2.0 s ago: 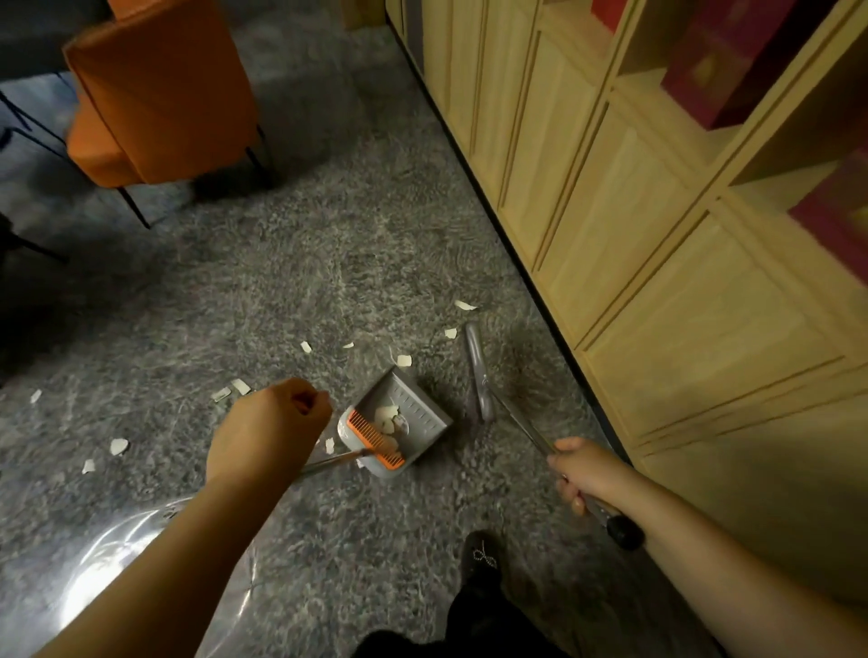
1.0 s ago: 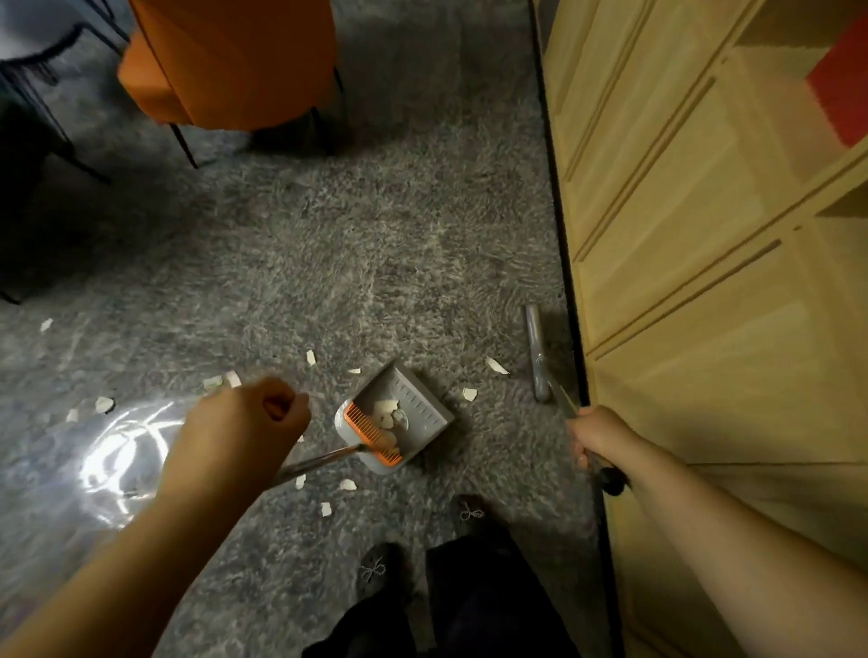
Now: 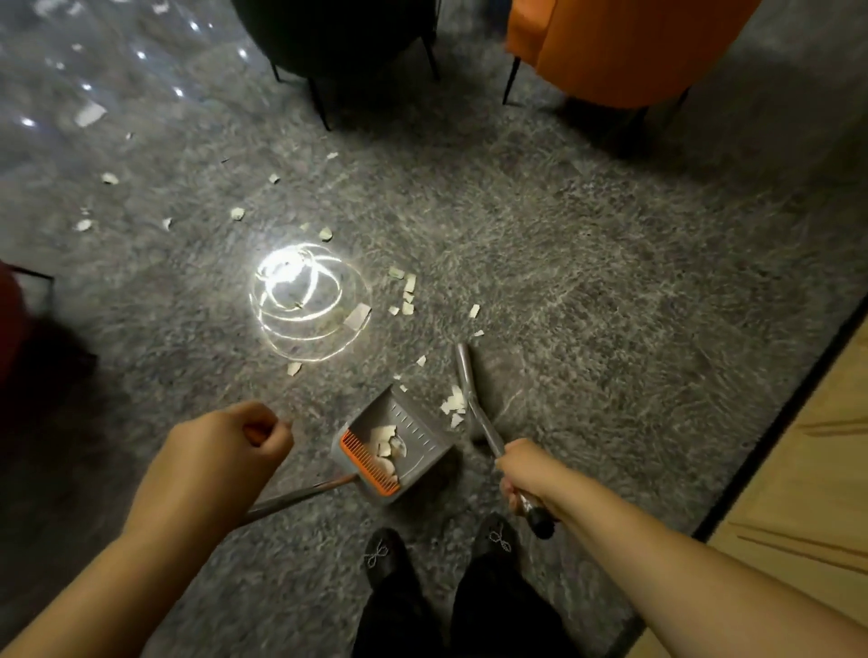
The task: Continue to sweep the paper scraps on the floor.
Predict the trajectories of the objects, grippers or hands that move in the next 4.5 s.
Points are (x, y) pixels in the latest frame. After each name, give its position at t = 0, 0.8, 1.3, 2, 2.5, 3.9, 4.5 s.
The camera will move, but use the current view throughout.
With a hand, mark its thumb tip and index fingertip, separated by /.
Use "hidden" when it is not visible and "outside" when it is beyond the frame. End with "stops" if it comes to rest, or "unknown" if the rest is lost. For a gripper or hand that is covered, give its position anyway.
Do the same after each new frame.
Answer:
gray broom with metal handle: (480, 414) (406, 400) (300, 468) (322, 445) (262, 475) (445, 267) (295, 256)
gray dustpan with orange comb: (391, 444) (234, 478) (200, 490) (176, 510) (160, 514) (261, 264) (169, 253)
rectangular paper scrap: (357, 316) (357, 316) (357, 316) (357, 316) (357, 316) (357, 316) (325, 325)
left hand: (285, 423)/(280, 443) (157, 435)/(152, 446) (143, 428)/(142, 437) (119, 450)/(116, 460) (102, 453)/(100, 463) (168, 244)/(163, 257) (60, 242)/(60, 258)
right hand: (501, 469)/(499, 469) (447, 446)/(439, 447) (346, 504)/(340, 501) (358, 479)/(358, 471) (316, 500)/(308, 493) (477, 290)/(468, 295) (334, 267)/(323, 271)

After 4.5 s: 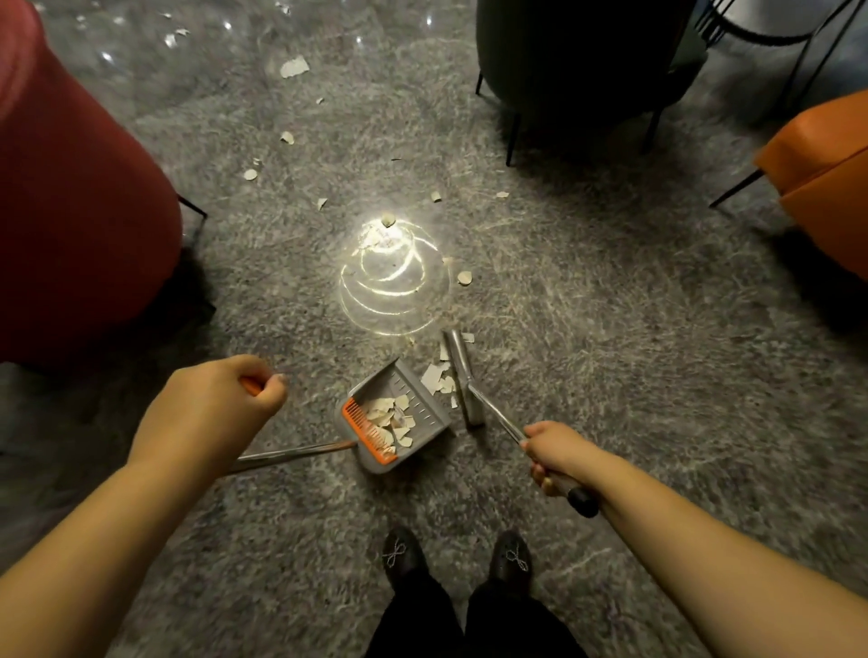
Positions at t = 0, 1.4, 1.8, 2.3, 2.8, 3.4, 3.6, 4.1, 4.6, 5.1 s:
gray broom with metal handle: (491, 407) (399, 361) (308, 423) (268, 439) (296, 412) (233, 454) (243, 436) (320, 321) (464, 207) (469, 174)
gray dustpan with orange comb: (392, 418) (247, 385) (212, 415) (170, 448) (140, 454) (124, 454) (125, 450) (208, 321) (348, 181) (382, 147)
rectangular paper scrap: (433, 377) (415, 381) (349, 427) hidden hidden hidden hidden hidden hidden hidden
left hand: (292, 376)/(283, 389) (174, 331)/(169, 341) (162, 344)/(153, 355) (127, 375)/(119, 389) (80, 385)/(78, 398) (86, 373)/(86, 382) (73, 375)/(72, 387) (128, 280)/(124, 293) (296, 150)/(290, 161) (362, 76)/(357, 87)
right hand: (532, 445)/(519, 445) (436, 404)/(434, 396) (339, 468)/(340, 456) (304, 478)/(301, 473) (324, 453)/(320, 451) (272, 477)/(267, 473) (278, 466)/(273, 463) (353, 367)/(340, 360) (490, 236)/(489, 233) (497, 194)/(488, 200)

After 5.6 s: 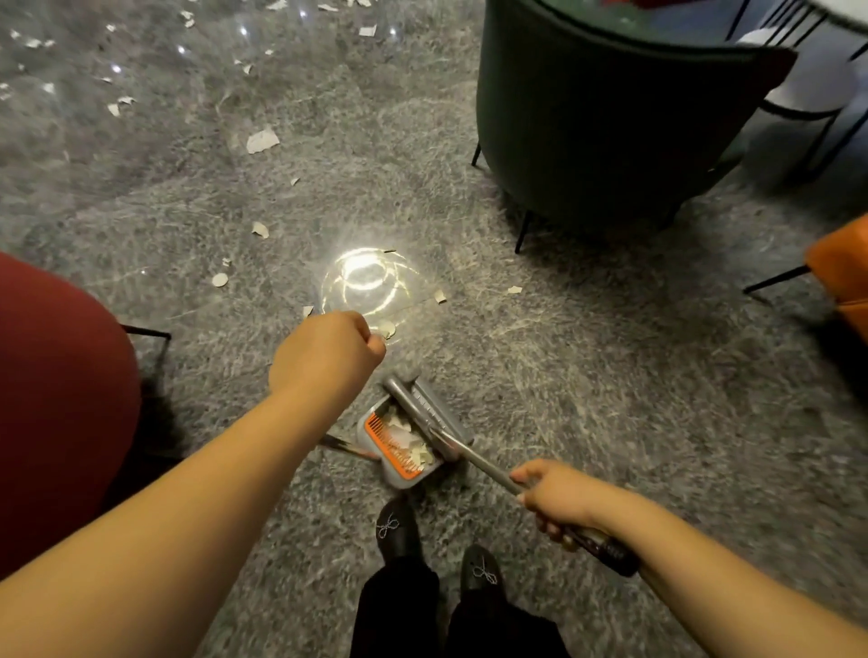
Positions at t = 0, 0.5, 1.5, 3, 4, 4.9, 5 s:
gray broom with metal handle: (469, 454) (498, 364) (494, 225) (453, 218) (304, 277) (278, 328) (281, 331)
gray dustpan with orange comb: (406, 436) (394, 363) (394, 196) (261, 223) (181, 297) (157, 329) (157, 330)
left hand: (372, 331)/(367, 344) (344, 284)/(337, 300) (326, 153)/(321, 161) (166, 196)/(158, 206) (76, 286)/(71, 302) (77, 293)/(82, 309) (78, 293)/(82, 308)
right hand: (523, 493)/(504, 479) (531, 417)/(527, 400) (532, 250)/(522, 257) (478, 240)/(471, 246) (350, 288)/(335, 289) (320, 329)/(314, 331) (330, 332)/(329, 341)

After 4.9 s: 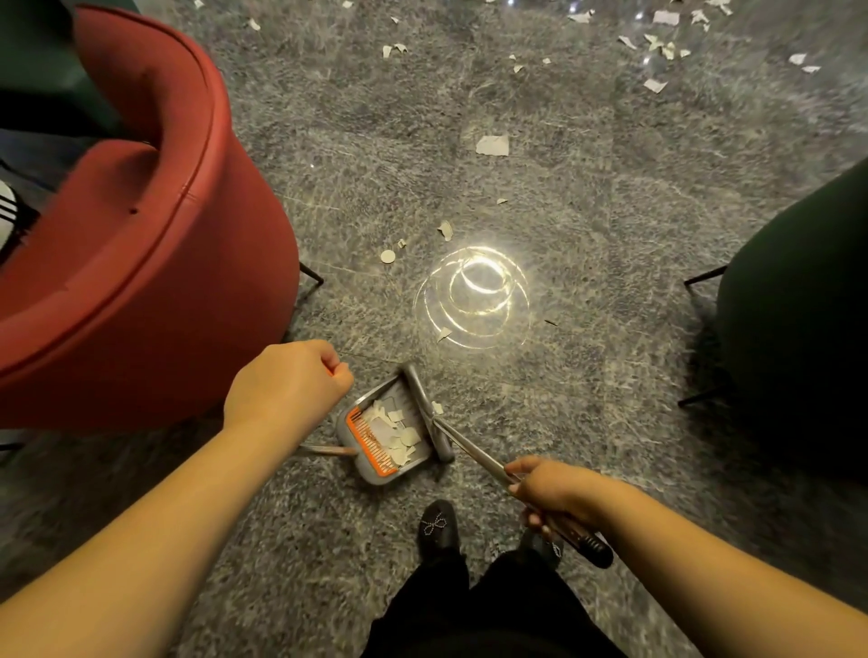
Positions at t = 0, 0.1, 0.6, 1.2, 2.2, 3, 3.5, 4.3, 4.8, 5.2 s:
gray broom with metal handle: (468, 446) (468, 449) (492, 428) (447, 421) (525, 283) (464, 234) (472, 165) (469, 116) (411, 148) (412, 150)
gray dustpan with orange comb: (388, 433) (388, 434) (386, 439) (381, 437) (400, 300) (417, 221) (385, 162) (358, 113) (356, 112) (350, 116)
left hand: (342, 357)/(337, 371) (343, 358)/(338, 371) (338, 358)/(334, 373) (342, 354)/(336, 369) (333, 248)/(331, 260) (344, 187)/(337, 197) (310, 142)/(308, 158) (298, 75)/(294, 84) (299, 75)/(295, 87) (295, 74)/(291, 82)
right hand: (513, 485)/(501, 475) (519, 493)/(511, 497) (531, 479)/(536, 476) (507, 461)/(505, 451) (564, 318)/(559, 319) (519, 249)/(513, 251) (512, 181)/(510, 186) (497, 124)/(499, 133) (454, 145)/(454, 153) (458, 149)/(453, 158)

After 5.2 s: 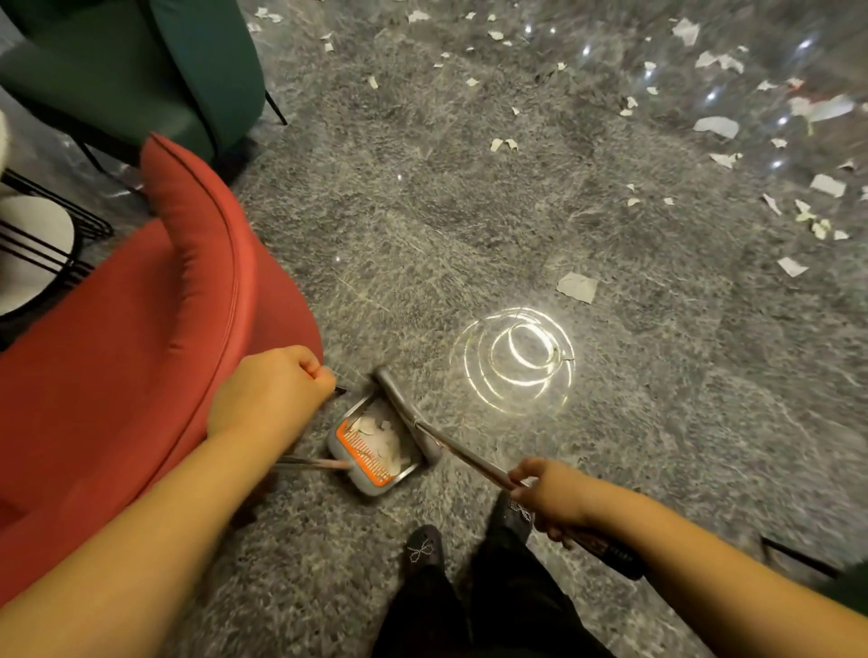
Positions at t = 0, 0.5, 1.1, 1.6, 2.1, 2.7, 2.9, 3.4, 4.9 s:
gray broom with metal handle: (456, 449) (573, 398) (705, 336) (638, 315) (674, 262) (741, 196) (735, 197) (668, 189) (587, 126)
gray dustpan with orange comb: (378, 441) (494, 376) (617, 278) (620, 257) (611, 223) (651, 141) (661, 129) (661, 118) (566, 63)
left hand: (328, 364)/(317, 380) (427, 315)/(419, 326) (602, 203)/(593, 213) (599, 183)/(590, 193) (579, 153)/(569, 160) (637, 84)/(627, 93) (643, 67)/(635, 75) (641, 64)/(631, 73) (545, 12)/(537, 23)
right hand: (513, 490)/(506, 477) (611, 461)/(604, 451) (739, 390)/(735, 386) (689, 350)/(678, 347) (711, 301)/(702, 300) (767, 225)/(764, 224) (760, 228)/(751, 229) (700, 212)/(693, 213) (621, 137)/(614, 143)

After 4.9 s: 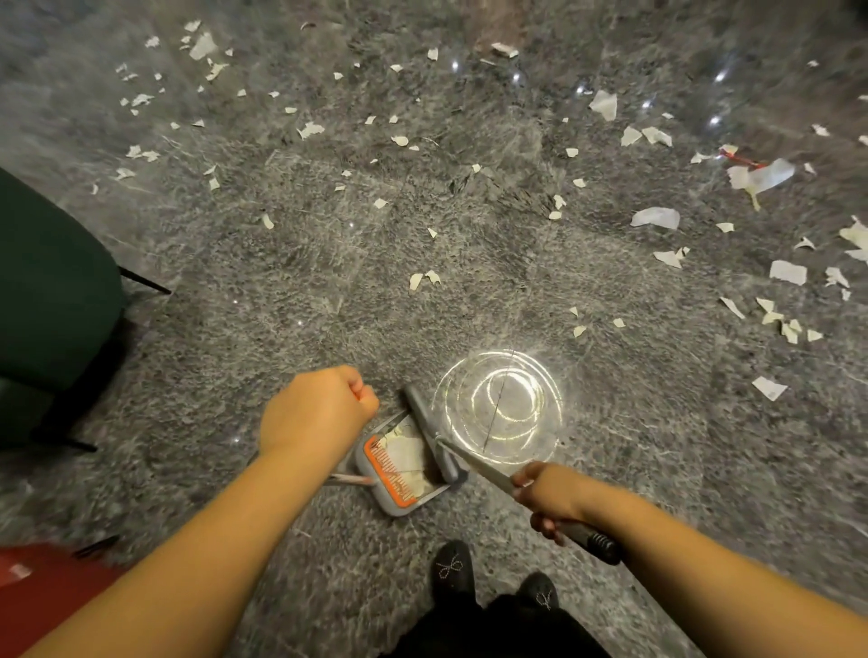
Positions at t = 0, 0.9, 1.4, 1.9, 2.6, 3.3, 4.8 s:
gray broom with metal handle: (472, 461) (462, 243) (439, 214) (522, 208) (641, 236) (761, 245) (767, 232)
gray dustpan with orange comb: (406, 465) (378, 273) (391, 200) (449, 161) (554, 136) (674, 173) (712, 166)
left hand: (364, 383)/(355, 398) (292, 264)/(289, 282) (308, 202)/(305, 210) (384, 145)/(380, 158) (503, 105)/(493, 115) (658, 121)/(643, 128) (702, 105)/(691, 109)
right hand: (519, 494)/(513, 485) (502, 265)/(496, 263) (482, 216)/(471, 220) (571, 216)/(559, 221) (673, 261)/(656, 268) (782, 285)/(763, 284) (783, 272)/(766, 268)

